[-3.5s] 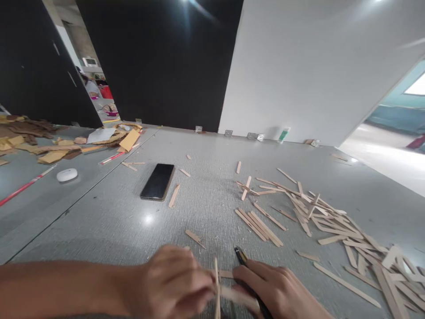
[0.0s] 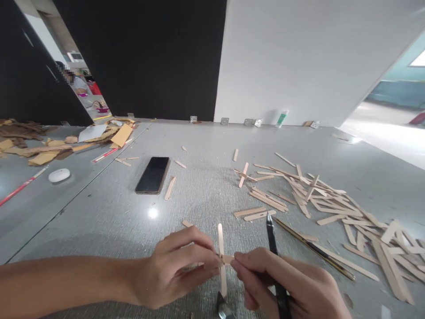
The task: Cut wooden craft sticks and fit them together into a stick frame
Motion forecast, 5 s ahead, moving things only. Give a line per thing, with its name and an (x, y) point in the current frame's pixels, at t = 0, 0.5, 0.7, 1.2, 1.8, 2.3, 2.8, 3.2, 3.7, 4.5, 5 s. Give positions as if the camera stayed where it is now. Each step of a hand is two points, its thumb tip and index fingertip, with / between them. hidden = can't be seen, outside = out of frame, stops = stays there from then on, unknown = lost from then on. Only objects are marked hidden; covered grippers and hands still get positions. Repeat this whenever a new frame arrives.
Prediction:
interlocked craft stick cross: (222, 260) (219, 248) (216, 243) (217, 241) (218, 241) (218, 243) (219, 244) (218, 243) (217, 240) (217, 234) (217, 238)
black pen with silver tip: hidden hidden (268, 262) (264, 264) (261, 265) (262, 267) (260, 267) (259, 260) stops
left hand: (211, 267)/(221, 264) (208, 253)/(213, 249) (209, 245)/(209, 241) (224, 247)/(215, 241) (223, 248)/(215, 242) (219, 243)/(220, 242) (221, 247)/(220, 244) (223, 259)/(219, 241) (224, 256)/(218, 226) (220, 243)/(216, 235) (219, 248)/(219, 240)

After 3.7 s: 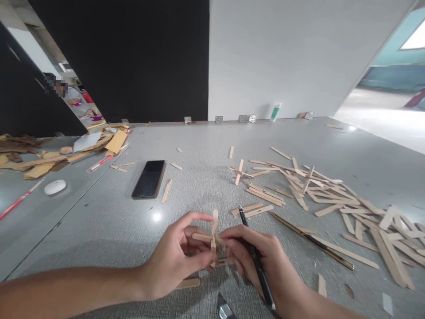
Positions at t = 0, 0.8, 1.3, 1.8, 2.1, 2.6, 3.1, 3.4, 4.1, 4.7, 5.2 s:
interlocked craft stick cross: (214, 240) (214, 234) (213, 238) (212, 236) (213, 235) (219, 230) (216, 233) (215, 235) (215, 241) (215, 246) (214, 236)
black pen with silver tip: (256, 258) (259, 254) (259, 255) (257, 256) (255, 256) (261, 251) (260, 247) (258, 250) (258, 252) (256, 256) (259, 251)
left hand: (220, 256)/(214, 226) (216, 243)/(212, 235) (216, 248)/(215, 240) (218, 251)/(213, 233) (211, 238)/(212, 229) (214, 236)/(217, 227) (216, 235)/(213, 237) (216, 239)/(214, 238) (215, 243)/(217, 245) (215, 246)/(219, 251) (208, 236)/(210, 228)
right hand: (226, 237)/(219, 246) (226, 232)/(221, 244) (227, 236)/(221, 251) (226, 236)/(220, 248) (223, 245)/(219, 249) (230, 231)/(223, 237) (231, 231)/(224, 234) (229, 237)/(223, 239) (230, 245)/(224, 250) (227, 250)/(222, 252) (230, 239)/(228, 243)

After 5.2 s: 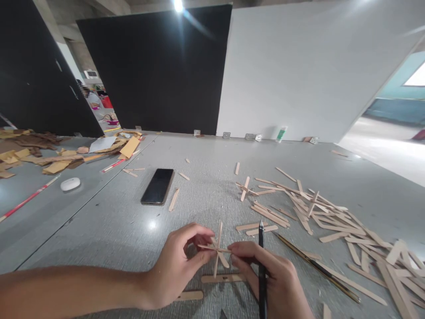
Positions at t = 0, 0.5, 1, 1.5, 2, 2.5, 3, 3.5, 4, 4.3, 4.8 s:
interlocked craft stick cross: (218, 250) (222, 242) (219, 243) (218, 244) (216, 247) (215, 244) (216, 243) (216, 259) (215, 266) (216, 267) (214, 261)
black pen with silver tip: (262, 270) (257, 255) (254, 259) (257, 261) (252, 265) (251, 265) (251, 264) (267, 275) (263, 277) (264, 278) (261, 274)
left hand: (213, 249)/(216, 241) (199, 238)/(210, 230) (209, 255)/(214, 231) (215, 260)/(220, 241) (214, 251)/(222, 236) (211, 252)/(210, 212) (209, 248)/(215, 220) (214, 264)/(224, 274) (212, 277)/(218, 282) outside/(219, 272) (222, 315)/(208, 266)
right hand: (234, 254)/(232, 258) (237, 247)/(231, 241) (232, 253)/(231, 252) (232, 252)/(232, 259) (227, 258)/(229, 267) (226, 257)/(228, 264) (226, 256)/(227, 261) (241, 263)/(235, 267) (236, 274)/(235, 285) (236, 275)/(235, 282) (235, 268)/(235, 278)

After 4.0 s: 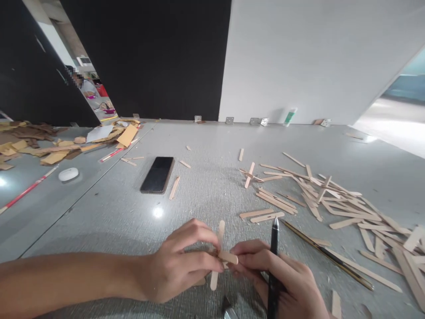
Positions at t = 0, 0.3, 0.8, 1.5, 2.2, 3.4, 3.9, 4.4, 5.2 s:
interlocked craft stick cross: (218, 255) (220, 256) (217, 250) (219, 255) (223, 245) (212, 229) (208, 221) (209, 221) (212, 233)
interlocked craft stick cross: (250, 175) (250, 175) (250, 175) (250, 175) (250, 175) (250, 175) (250, 175) (247, 183) (240, 243)
black pen with silver tip: (274, 269) (274, 269) (270, 265) (267, 268) (272, 266) (269, 247) stops
left hand: (216, 266)/(222, 272) (226, 311)/(223, 262) (227, 305)/(211, 256) (225, 313)/(229, 242) (225, 303)/(215, 219) (215, 237)/(220, 227) (213, 223)/(215, 220) (219, 238)/(215, 219) (219, 251)/(221, 229)
right hand: (242, 264)/(241, 275) (241, 264)/(241, 271) (240, 257)/(240, 268) (238, 262)/(230, 260) (244, 252)/(238, 257) (245, 233)/(238, 230) (271, 193)/(265, 194) (249, 183)/(250, 187) (251, 245)/(242, 254)

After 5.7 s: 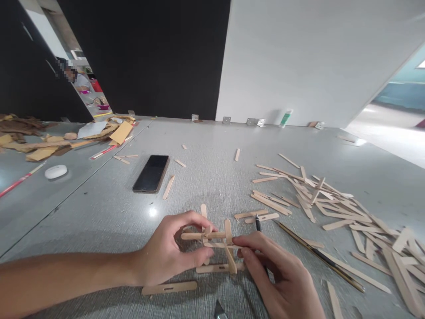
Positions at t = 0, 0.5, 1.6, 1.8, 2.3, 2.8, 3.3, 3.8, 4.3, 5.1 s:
interlocked craft stick cross: (205, 236) (204, 231) (195, 243) (195, 243) (194, 243) (196, 243) (192, 234) (196, 241) (193, 240) (194, 245)
interlocked craft stick cross: (229, 246) (225, 245) (219, 257) (218, 258) (218, 258) (215, 261) (223, 240) (218, 242) (213, 244) (218, 251)
left hand: (212, 252)/(213, 233) (210, 246)/(211, 227) (217, 262)/(217, 254) (217, 262)/(219, 256) (211, 260)/(215, 253) (212, 262)/(212, 256) (220, 258)/(205, 246) (217, 265)/(220, 262) (214, 257)/(214, 265) (215, 262)/(219, 271)
right hand: (243, 249)/(233, 247) (243, 247)/(234, 244) (240, 259)/(227, 258) (241, 260)/(227, 259) (241, 261)/(225, 258) (240, 267)/(224, 264) (248, 251)/(235, 247) unknown

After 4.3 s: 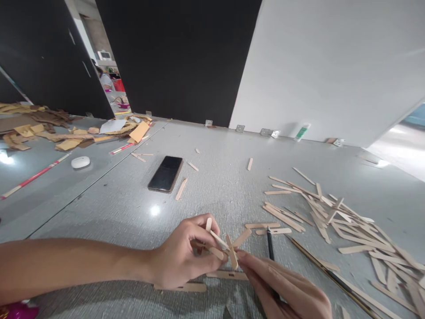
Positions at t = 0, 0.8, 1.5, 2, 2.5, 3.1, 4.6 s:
interlocked craft stick cross: (207, 245) (207, 250) (206, 242) (211, 237) (218, 235) (214, 223) (210, 234)
interlocked craft stick cross: (232, 251) (233, 258) (239, 248) (242, 250) (242, 249) (260, 255) (254, 252)
left hand: (227, 264)/(227, 272) (227, 269)/(231, 279) (232, 258)/(224, 260) (214, 245)/(232, 219) (223, 238)/(228, 222) (214, 215)/(211, 210) (215, 240)/(229, 232)
right hand: (256, 272)/(241, 255) (239, 267)/(240, 278) (243, 257)/(241, 262) (249, 255)/(245, 256) (249, 251)/(246, 253) (268, 255)/(265, 257) (261, 255)/(261, 261)

